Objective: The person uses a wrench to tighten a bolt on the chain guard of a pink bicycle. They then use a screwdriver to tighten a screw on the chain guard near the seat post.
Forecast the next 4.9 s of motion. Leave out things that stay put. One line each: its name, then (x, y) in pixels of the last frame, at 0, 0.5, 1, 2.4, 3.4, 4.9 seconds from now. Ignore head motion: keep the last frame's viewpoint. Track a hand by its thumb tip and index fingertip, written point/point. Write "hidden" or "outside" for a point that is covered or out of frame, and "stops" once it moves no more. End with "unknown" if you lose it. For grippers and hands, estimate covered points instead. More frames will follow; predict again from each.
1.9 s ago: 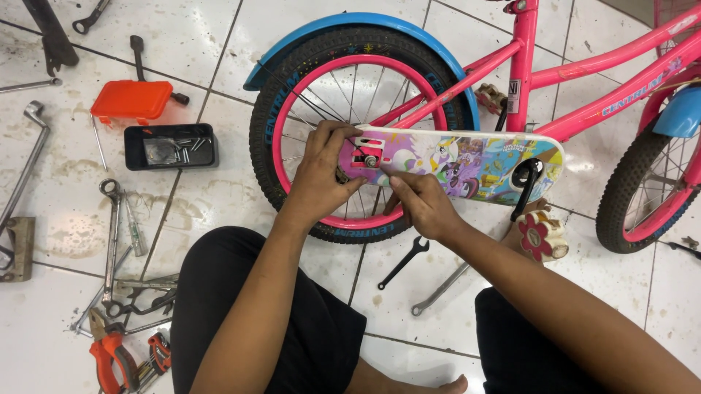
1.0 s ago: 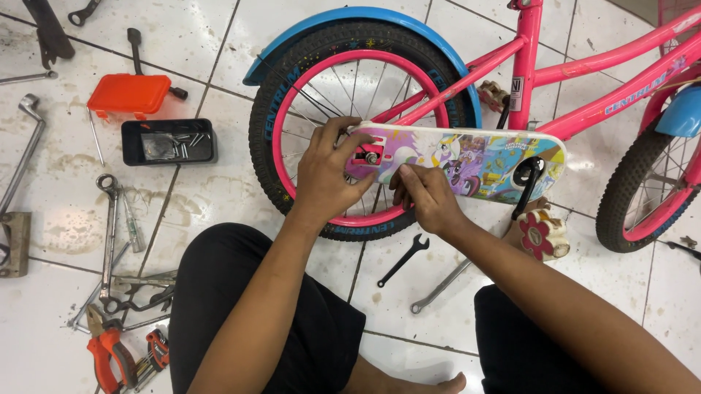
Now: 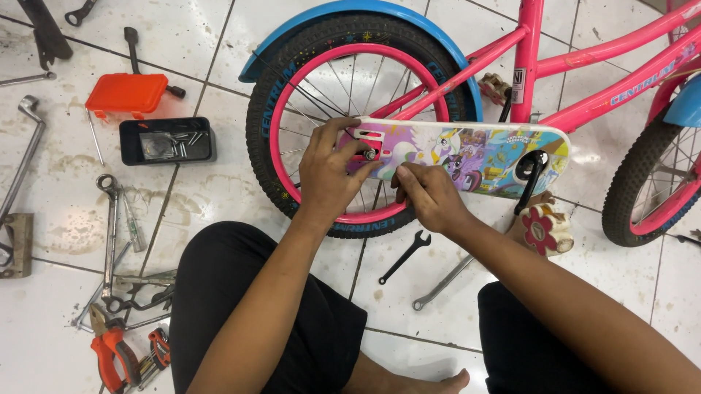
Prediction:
silver offset ring wrench: (453, 274) (453, 274) (451, 275) (431, 151) (404, 159) (422, 124)
metal axle nut: (370, 154) (366, 148) (339, 141) hidden hidden (372, 158)
left hand: (380, 162)/(368, 150) (391, 179)/(390, 152) (421, 297)/(422, 284) (365, 145)/(381, 145) (338, 124)/(360, 130) (368, 162)/(348, 131)
right hand: (401, 166)/(394, 192) (434, 264)/(439, 270) (466, 264)/(458, 263) (509, 142)/(467, 145) (439, 181)/(445, 164) (443, 114)/(437, 107)

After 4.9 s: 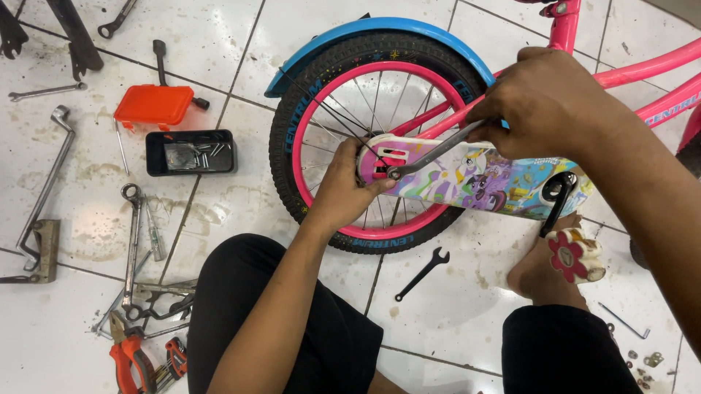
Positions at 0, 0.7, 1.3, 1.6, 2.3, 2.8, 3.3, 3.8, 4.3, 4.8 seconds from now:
silver offset ring wrench: (451, 143) (406, 114) (400, 112) (429, 123) (455, 159) (450, 191) (413, 221) (413, 222) (387, 232) (362, 229)
left hand: (393, 180)/(372, 147) (390, 177)/(374, 146) (393, 178)/(365, 146) (380, 179)/(373, 139) (380, 183)/(368, 152) (382, 182)/(369, 154) (383, 181)/(371, 152) (393, 173)/(378, 150) (389, 167)/(385, 148) (380, 156)/(381, 145)
right hand: (472, 133)/(465, 125) (427, 96)/(415, 76) (419, 83)/(404, 76) (452, 103)/(449, 91) (481, 153)/(498, 145) (470, 204)/(497, 208) (415, 242)/(417, 269) (418, 244)/(414, 270) (379, 247)/(376, 271) (341, 245)/(325, 273)

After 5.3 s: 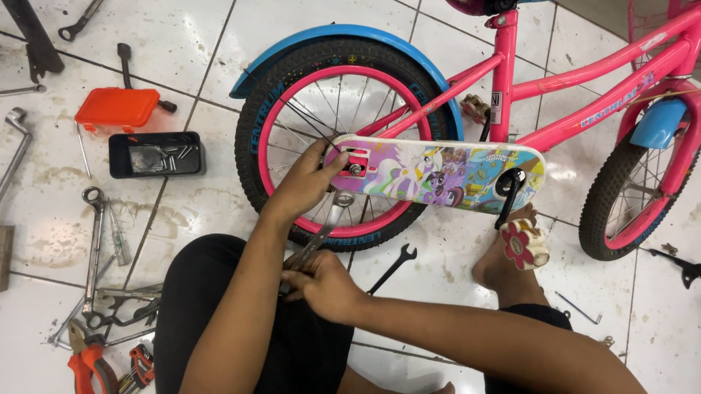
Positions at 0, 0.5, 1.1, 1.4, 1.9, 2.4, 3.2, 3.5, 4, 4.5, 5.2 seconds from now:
silver offset ring wrench: (318, 240) (412, 206) (412, 131) (405, 123) (401, 120) (401, 125) (399, 138) (408, 170) (357, 225) (341, 228) (369, 187)
left hand: (354, 159)/(345, 145) (353, 170)/(365, 155) (349, 185)/(351, 195) (351, 181)/(351, 189) (350, 176)/(328, 151) (349, 177)/(332, 158) (375, 200)/(327, 154) (369, 203)/(326, 154) (364, 201)/(328, 154) (372, 200)/(323, 146) (364, 200)/(324, 145)
right hand: (278, 272)/(277, 276) (445, 232)/(430, 226) (425, 111)/(444, 109) (413, 98)/(428, 97) (413, 95)/(423, 93) (416, 95)/(428, 98) (394, 138)/(436, 112) (415, 170)/(453, 174) (359, 242)/(341, 280) (335, 250)/(324, 280) (385, 205)/(374, 245)

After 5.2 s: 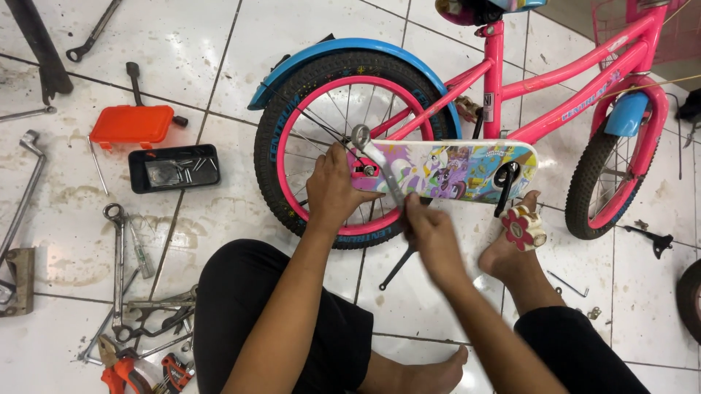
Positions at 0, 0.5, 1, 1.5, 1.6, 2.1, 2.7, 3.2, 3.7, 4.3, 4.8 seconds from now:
silver offset ring wrench: (391, 182) (416, 150) (392, 129) (386, 129) (389, 129) (392, 131) (413, 191) (360, 218) (376, 221) (422, 160) (407, 142)
left hand: (380, 195)/(339, 146) (383, 195)/(340, 147) (385, 195)/(339, 149) (386, 190)/(341, 148) (384, 208)/(342, 153) (384, 192)/(339, 153) (380, 198)/(340, 154) (371, 182)/(340, 154) (380, 196)/(340, 151) stops
right hand: (408, 197)/(398, 234) (436, 139)/(458, 129) (389, 122)/(423, 98) (385, 113)/(410, 87) (386, 116)/(414, 91) (388, 116)/(419, 93) (421, 193)/(432, 209) (358, 235)/(343, 265) (372, 247)/(366, 256) (445, 148)/(465, 152) (424, 124)/(438, 115)

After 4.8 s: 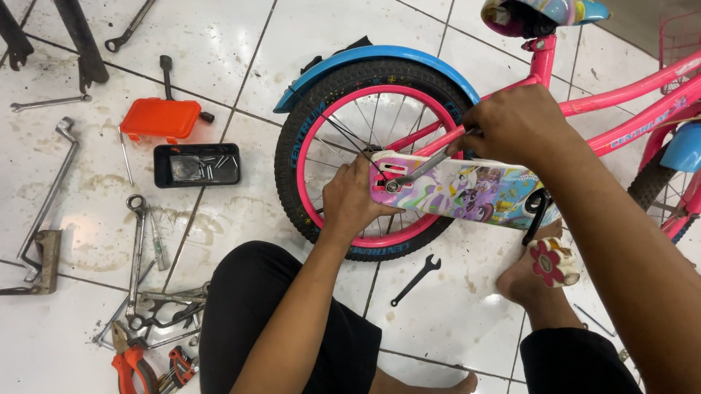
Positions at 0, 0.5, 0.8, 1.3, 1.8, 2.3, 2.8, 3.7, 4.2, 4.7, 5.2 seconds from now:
silver offset ring wrench: (437, 160) (441, 176) (414, 226) (370, 233) (371, 232) (430, 194) (450, 180) (437, 159) (435, 156) (434, 156) (428, 151)
left hand: (404, 214)/(368, 164) (401, 212)/(366, 160) (400, 213)/(364, 161) (407, 213)/(363, 158) (408, 206)/(365, 156) (395, 210)/(373, 157) (399, 212)/(377, 158) (403, 209)/(376, 163) (405, 219)/(382, 154) (397, 194)/(377, 154) (400, 207)/(377, 154)
right hand: (457, 143)/(474, 134) (460, 168)/(477, 164) (421, 238)/(420, 277) (371, 246)/(348, 280) (363, 247)/(350, 280) (438, 223)/(407, 249) (480, 181)/(500, 174) (453, 147)/(480, 125) (445, 148)/(472, 123) (443, 148)/(476, 122) (441, 137)/(460, 113)

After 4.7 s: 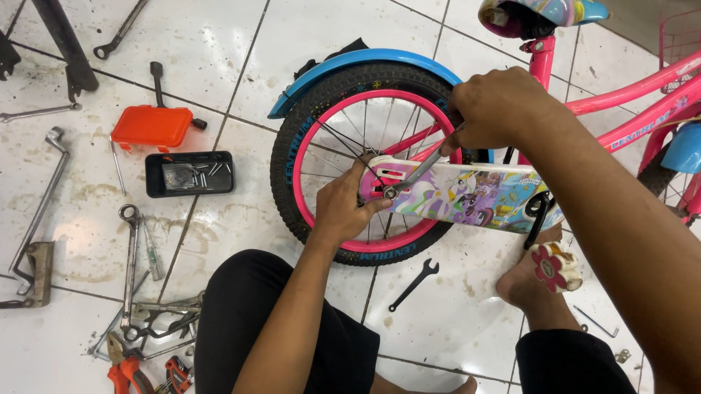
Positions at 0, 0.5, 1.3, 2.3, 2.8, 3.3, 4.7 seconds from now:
silver offset ring wrench: (429, 161) (423, 156) (427, 220) (371, 247) (446, 191) (440, 174) (371, 242)
left hand: (393, 200)/(372, 159) (395, 213)/(372, 159) stops
right hand: (439, 153)/(472, 126) (436, 141)/(456, 117) (432, 234)/(442, 252) (374, 283)/(372, 300) (480, 186)/(499, 187) (464, 162)/(480, 155) (364, 265)/(348, 296)

